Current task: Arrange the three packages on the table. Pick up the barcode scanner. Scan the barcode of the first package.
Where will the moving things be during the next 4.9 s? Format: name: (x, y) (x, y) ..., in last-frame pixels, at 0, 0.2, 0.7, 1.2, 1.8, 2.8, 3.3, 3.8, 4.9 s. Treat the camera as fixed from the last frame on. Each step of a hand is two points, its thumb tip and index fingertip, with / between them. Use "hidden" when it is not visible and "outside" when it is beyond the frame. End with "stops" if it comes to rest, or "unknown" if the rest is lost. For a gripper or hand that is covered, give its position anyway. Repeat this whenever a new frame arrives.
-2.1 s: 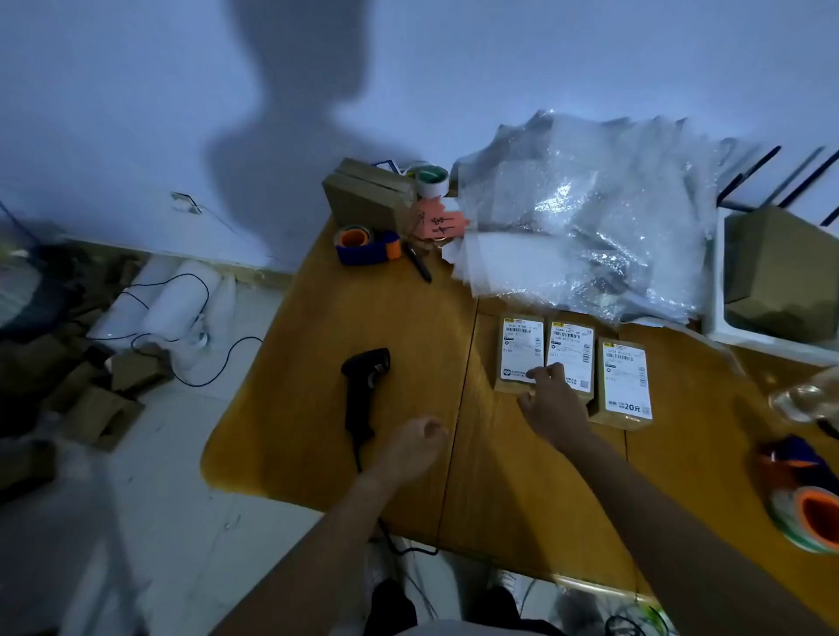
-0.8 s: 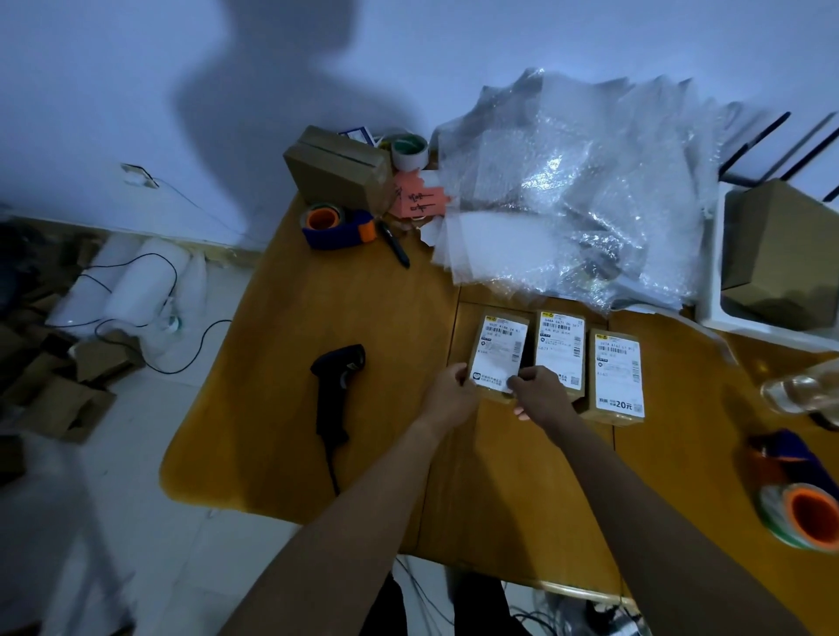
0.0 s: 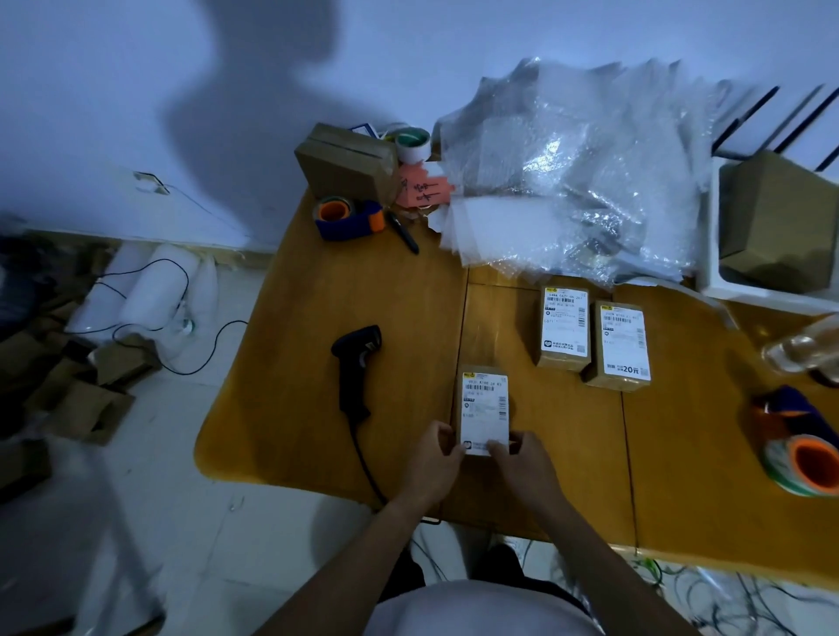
small cardboard package with white label: (484, 412) (487, 407) (499, 368) (515, 321) (516, 323) (516, 323) (516, 323) (513, 324) (503, 395)
black corded barcode scanner: (353, 365) (353, 365) (353, 365) (353, 365) (353, 365) (397, 354) (429, 360) (397, 365) (388, 412)
left hand: (463, 442)/(455, 430) (463, 437)/(454, 417) (483, 403)/(474, 381) (505, 363)/(492, 336) (333, 372)/(331, 367) (404, 358)/(401, 372) (449, 365)/(451, 379) (423, 366)/(418, 385) (413, 414)/(410, 428)
right hand: (489, 441)/(505, 436) (487, 436)/(507, 429) (509, 407)/(519, 396) (516, 359)/(521, 362) (393, 365)/(390, 373) (402, 380)/(399, 375) (488, 376)/(483, 387) (514, 318)/(530, 286) (490, 402)/(507, 342)

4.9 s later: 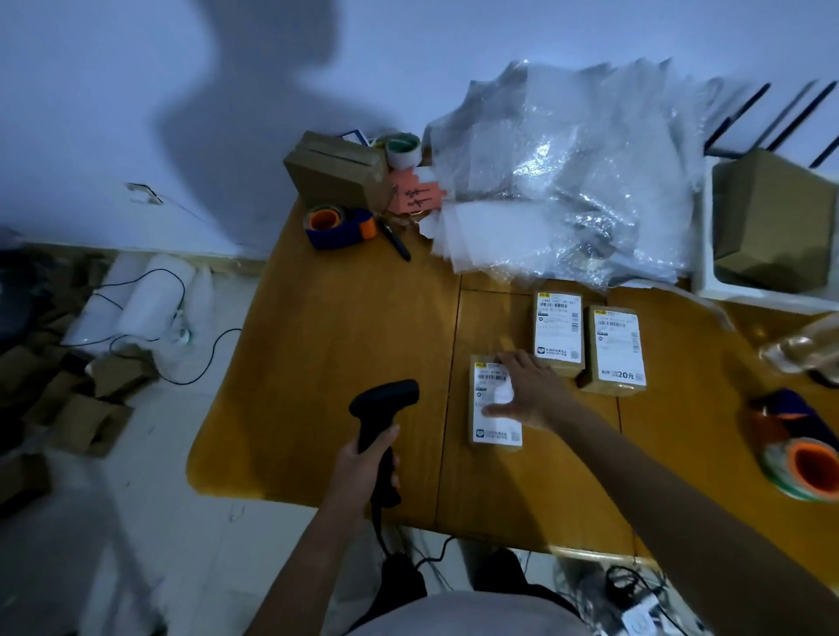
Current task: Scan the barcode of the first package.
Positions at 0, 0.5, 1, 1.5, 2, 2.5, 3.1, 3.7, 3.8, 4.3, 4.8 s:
small cardboard package with white label: (496, 403) (494, 455) (486, 454) (474, 450) (474, 443) (482, 434) (480, 434) (481, 422) (484, 412) (493, 333) (497, 321)
black corded barcode scanner: (378, 425) (397, 452) (423, 461) (409, 447) (394, 472) (398, 475) (394, 472) (387, 457) (386, 454) (381, 436) (379, 447)
left hand: (402, 427)/(400, 441) (418, 465)/(414, 477) (445, 474)/(444, 474) (429, 461)/(429, 466) (421, 492)/(414, 512) (425, 494)/(417, 515) (423, 488)/(416, 508) (415, 473)/(408, 493) (414, 469)/(407, 488) (410, 443)/(409, 458) (410, 454)/(404, 460)
right hand: (482, 411)/(498, 349) (495, 450)/(526, 412) (493, 482)/(493, 473) (471, 477)/(471, 479) (476, 475)/(485, 449) (482, 464)/(493, 439) (481, 465)/(492, 439) (485, 448)/(497, 423) (488, 435)/(498, 414) (500, 360)/(496, 364) (507, 344)/(506, 351)

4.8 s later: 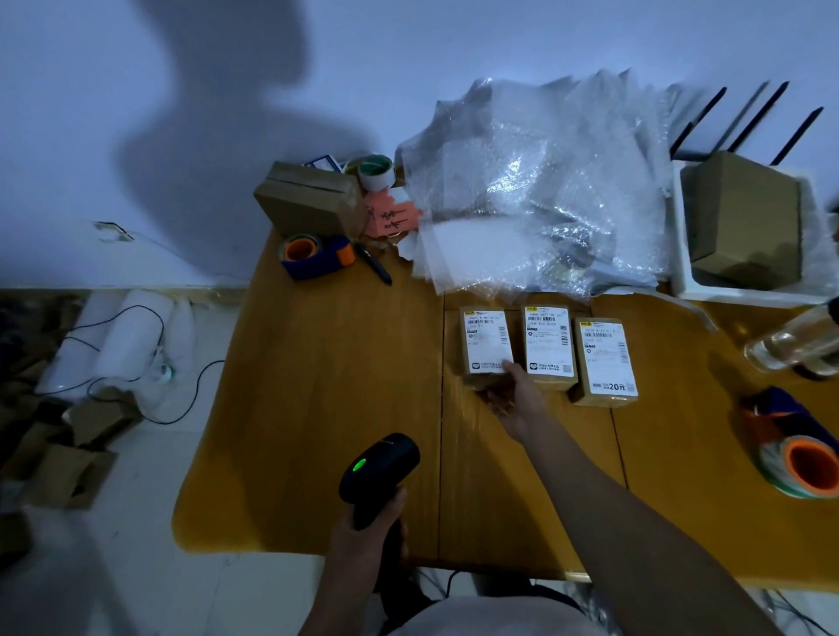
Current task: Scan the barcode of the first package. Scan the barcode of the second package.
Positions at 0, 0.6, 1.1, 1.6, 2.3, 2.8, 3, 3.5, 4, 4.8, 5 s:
small cardboard package with white label: (548, 344) (548, 344) (545, 342) (549, 339) (541, 341) (548, 337) (555, 336) (529, 372) (495, 425) (506, 433) (504, 430)
black corded barcode scanner: (375, 490) (394, 485) (397, 457) (406, 483) (426, 494) (425, 497) (425, 497) (413, 455) (420, 447) (402, 458) (402, 457)
left hand: (407, 497)/(402, 503) (427, 494)/(420, 514) (426, 466)/(423, 480) (433, 494)/(428, 509) (451, 506)/(446, 523) (450, 510)/(445, 522) (452, 512)/(447, 517) (448, 478)/(441, 471) (473, 456)/(456, 455) (430, 471)/(431, 473) (426, 466)/(429, 472)
right hand: (499, 366)/(497, 372) (514, 379)/(513, 384) (538, 361)/(577, 349) (521, 366)/(574, 343) (516, 367)/(580, 343) (524, 368)/(583, 347) (529, 368)/(590, 346) (509, 416)/(564, 387) (472, 484)/(526, 441) (512, 465)/(504, 451) (508, 458)/(503, 444)

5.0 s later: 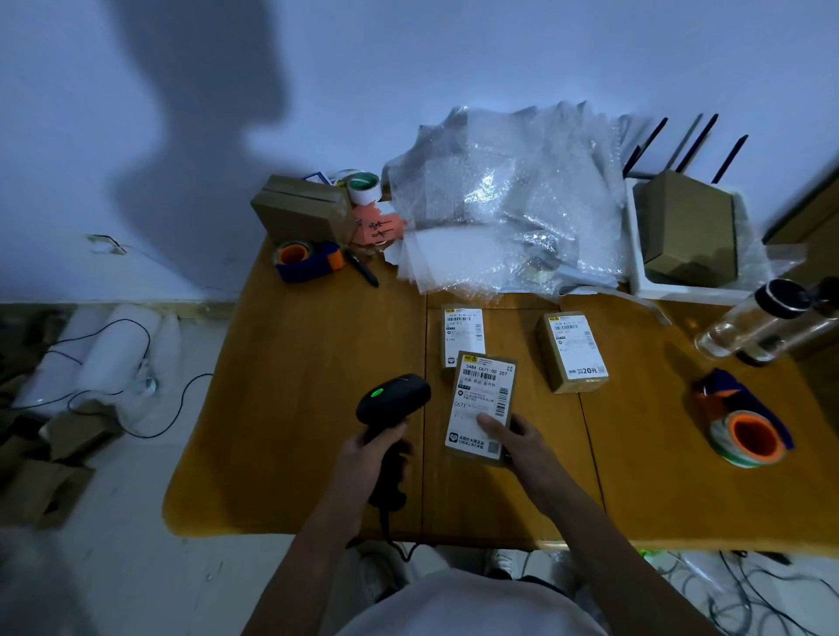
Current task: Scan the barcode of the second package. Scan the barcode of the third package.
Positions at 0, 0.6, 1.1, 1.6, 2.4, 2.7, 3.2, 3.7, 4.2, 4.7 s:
small cardboard package with white label: (480, 405) (472, 405) (472, 404) (472, 406) (498, 381) (512, 364) (519, 343) (513, 338) stops
black corded barcode scanner: (387, 421) (393, 425) (395, 428) (394, 429) (390, 414) (394, 411) (398, 415) (395, 425) (391, 429) (436, 408)
left hand: (409, 427)/(411, 435) (422, 433)/(417, 449) (422, 443)/(415, 458) (420, 447)/(413, 458) (422, 420)/(417, 432) (426, 417)/(422, 430) (427, 421)/(423, 435) (425, 431)/(421, 443) (421, 435)/(415, 449) (464, 417)/(458, 432)
right hand: (482, 422)/(479, 415) (472, 421)/(477, 410) (474, 418)/(478, 405) (471, 420)/(477, 409) (502, 397)/(508, 402) (518, 387)/(524, 392) (523, 368)/(530, 371) (518, 356)/(516, 370) (515, 359)/(516, 372) (543, 373)/(546, 390)

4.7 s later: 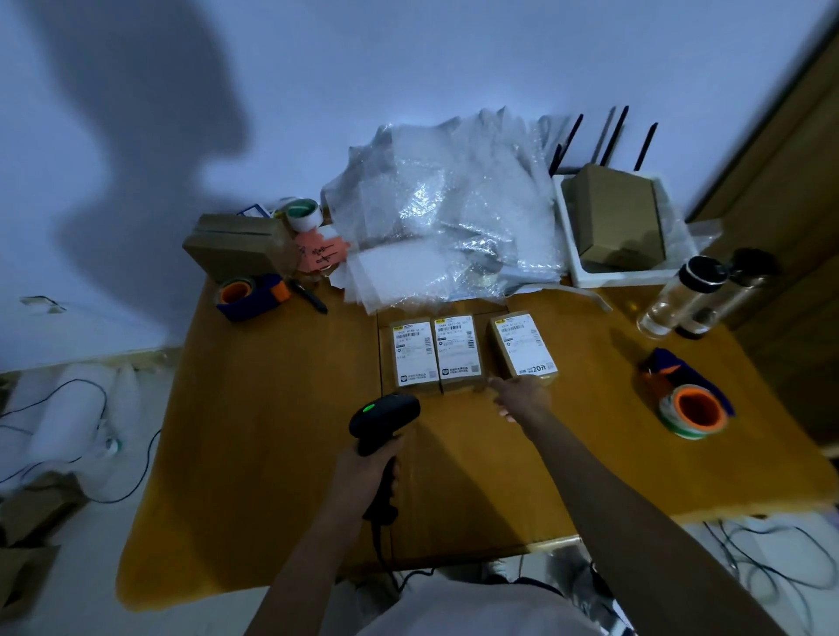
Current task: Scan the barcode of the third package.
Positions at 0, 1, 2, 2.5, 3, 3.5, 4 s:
small cardboard package with white label marked 20: (524, 346) (516, 347) (525, 390) (465, 420) (424, 445) stops
black corded barcode scanner: (379, 435) (399, 433) (344, 460) (337, 475) (333, 507) (354, 518) (354, 515)
left hand: (408, 440)/(404, 456) (427, 438)/(424, 448) (375, 463)/(373, 480) (361, 478)/(351, 508) (361, 518)/(350, 541) (382, 527)/(372, 555) (383, 519)/(373, 553)
right hand: (490, 379)/(497, 395) (513, 374)/(549, 368) (520, 417)/(529, 417) (465, 457)/(476, 440) (433, 488)/(443, 455) stops

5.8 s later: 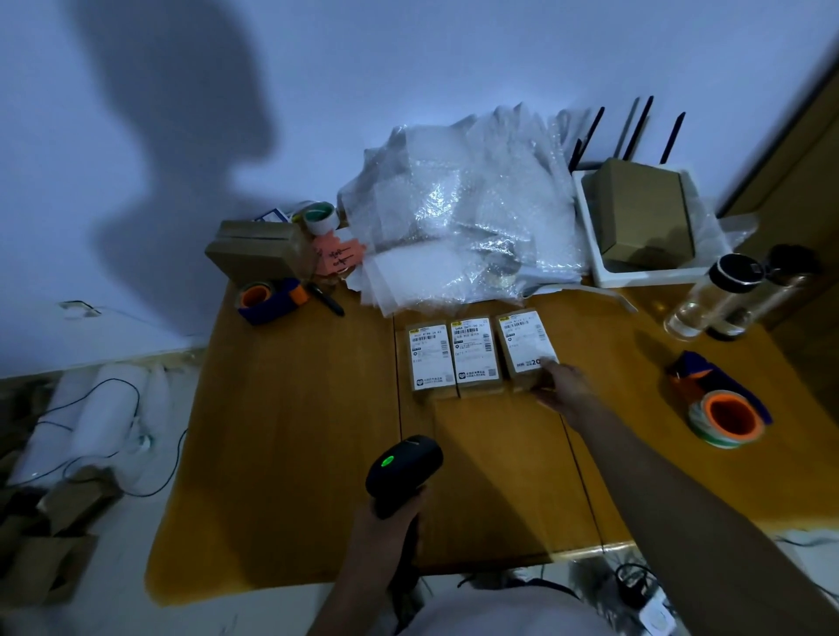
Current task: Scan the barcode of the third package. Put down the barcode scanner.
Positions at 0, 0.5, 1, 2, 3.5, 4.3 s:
black corded barcode scanner: hidden (392, 498) (389, 498) (338, 465) (310, 444) (345, 440)
right hand: (536, 360)/(541, 370) (534, 365)/(544, 360) (534, 367)/(543, 360) (394, 458)/(384, 477) (311, 472)/(321, 474) (355, 478)/(354, 488)

